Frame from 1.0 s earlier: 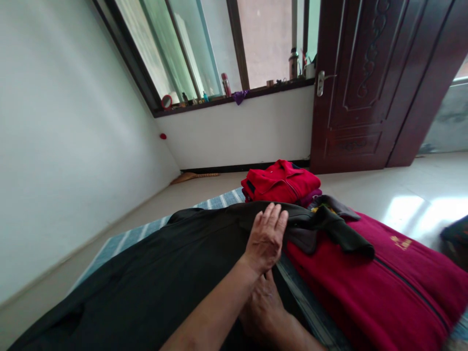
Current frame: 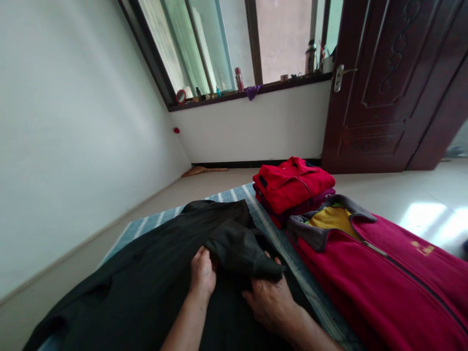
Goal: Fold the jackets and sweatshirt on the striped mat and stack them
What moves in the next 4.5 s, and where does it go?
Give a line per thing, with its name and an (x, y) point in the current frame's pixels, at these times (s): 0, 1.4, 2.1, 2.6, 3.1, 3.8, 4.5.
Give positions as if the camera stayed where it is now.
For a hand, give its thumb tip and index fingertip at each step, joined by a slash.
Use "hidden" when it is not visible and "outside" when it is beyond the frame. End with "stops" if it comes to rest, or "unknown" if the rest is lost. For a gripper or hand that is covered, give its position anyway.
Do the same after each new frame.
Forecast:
dark green-black jacket: (190, 288) (190, 299) (190, 301) (190, 301) (191, 303) (192, 305) (188, 301)
left hand: (212, 247)/(213, 245) (217, 249)/(216, 243) (216, 250)/(216, 243) (216, 250)/(216, 242) (216, 250)/(217, 243) (216, 251)/(217, 244) (218, 255)/(208, 236)

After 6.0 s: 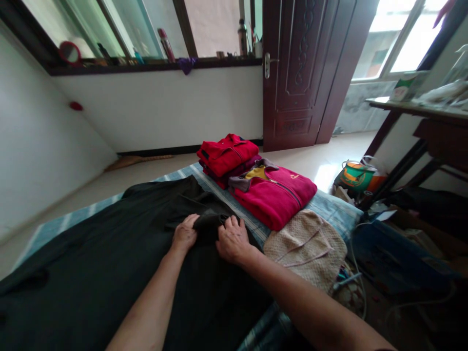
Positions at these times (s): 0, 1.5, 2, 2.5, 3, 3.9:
dark green-black jacket: (154, 273) (156, 289) (157, 288) (148, 284) (142, 280) (143, 275)
left hand: (196, 229)/(203, 217) (195, 240)/(199, 222) (195, 241)/(200, 223) (185, 233)/(193, 218) (188, 236)/(196, 223) (188, 236)/(196, 223)
right hand: (216, 242)/(221, 229) (248, 257)/(251, 240) (251, 262)/(248, 244) (253, 259)/(250, 242) (251, 195)/(251, 198) (252, 191)/(254, 196)

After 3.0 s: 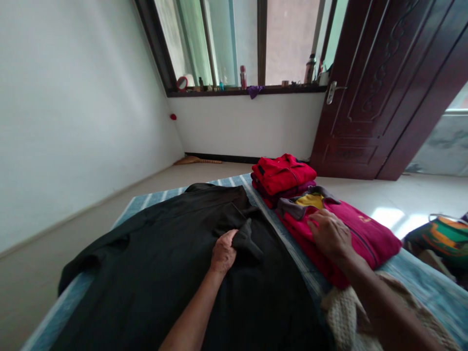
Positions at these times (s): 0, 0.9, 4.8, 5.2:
dark green-black jacket: (192, 271) (193, 266) (185, 278) (185, 286)
left hand: (234, 243)/(243, 231) (235, 243)/(243, 231) (159, 205)/(163, 205) unknown
right hand: (310, 222)/(308, 224) (307, 216)/(306, 222) outside outside

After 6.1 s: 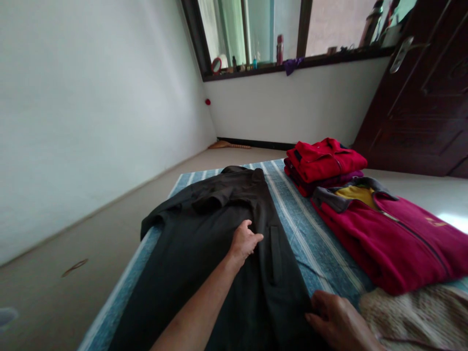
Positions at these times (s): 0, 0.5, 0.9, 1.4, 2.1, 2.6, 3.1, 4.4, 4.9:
dark green-black jacket: (219, 249) (215, 244) (213, 239) (213, 231) (216, 228) stops
left hand: (262, 236)/(252, 220) (252, 198)/(252, 201) (250, 198)/(248, 202) (246, 201)/(242, 202) (241, 193)/(241, 199) (218, 192)/(217, 190) (214, 177)/(214, 181) (199, 187)/(198, 191) (228, 204)/(228, 205)
right hand: (312, 316)/(314, 319) (301, 285)/(298, 277) (265, 220)/(263, 218) (255, 197)/(251, 195) (253, 187)/(251, 183) (253, 188)/(251, 183) (252, 188)/(251, 182) (246, 184)/(248, 181) (245, 184)/(249, 181)

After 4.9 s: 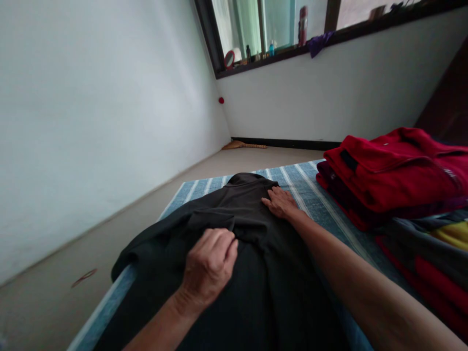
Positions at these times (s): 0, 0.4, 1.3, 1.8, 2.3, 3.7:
dark green-black jacket: (227, 255) (228, 260) (220, 307) stops
left hand: (235, 242)/(235, 242) (272, 248)/(263, 256) (329, 320)/(303, 268) outside/(343, 349) unknown
right hand: (263, 198)/(268, 192) (263, 199)/(268, 194) (264, 198)/(271, 193) (266, 225)/(272, 209) (269, 268)/(274, 242) (264, 297)/(272, 262)

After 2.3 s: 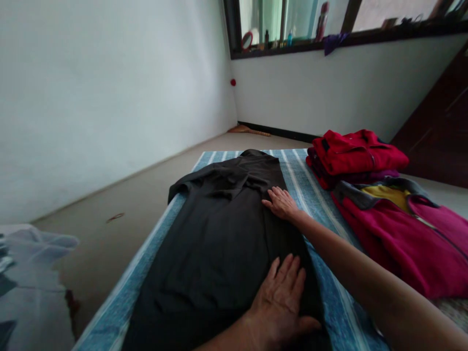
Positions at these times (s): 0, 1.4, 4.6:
dark green-black jacket: (227, 234) (227, 234) (223, 223)
left hand: (321, 328)/(307, 269) (279, 271)/(262, 241) (155, 187)/(152, 191)
right hand: (263, 199)/(268, 190) (259, 211)/(265, 200) (257, 196)/(254, 184)

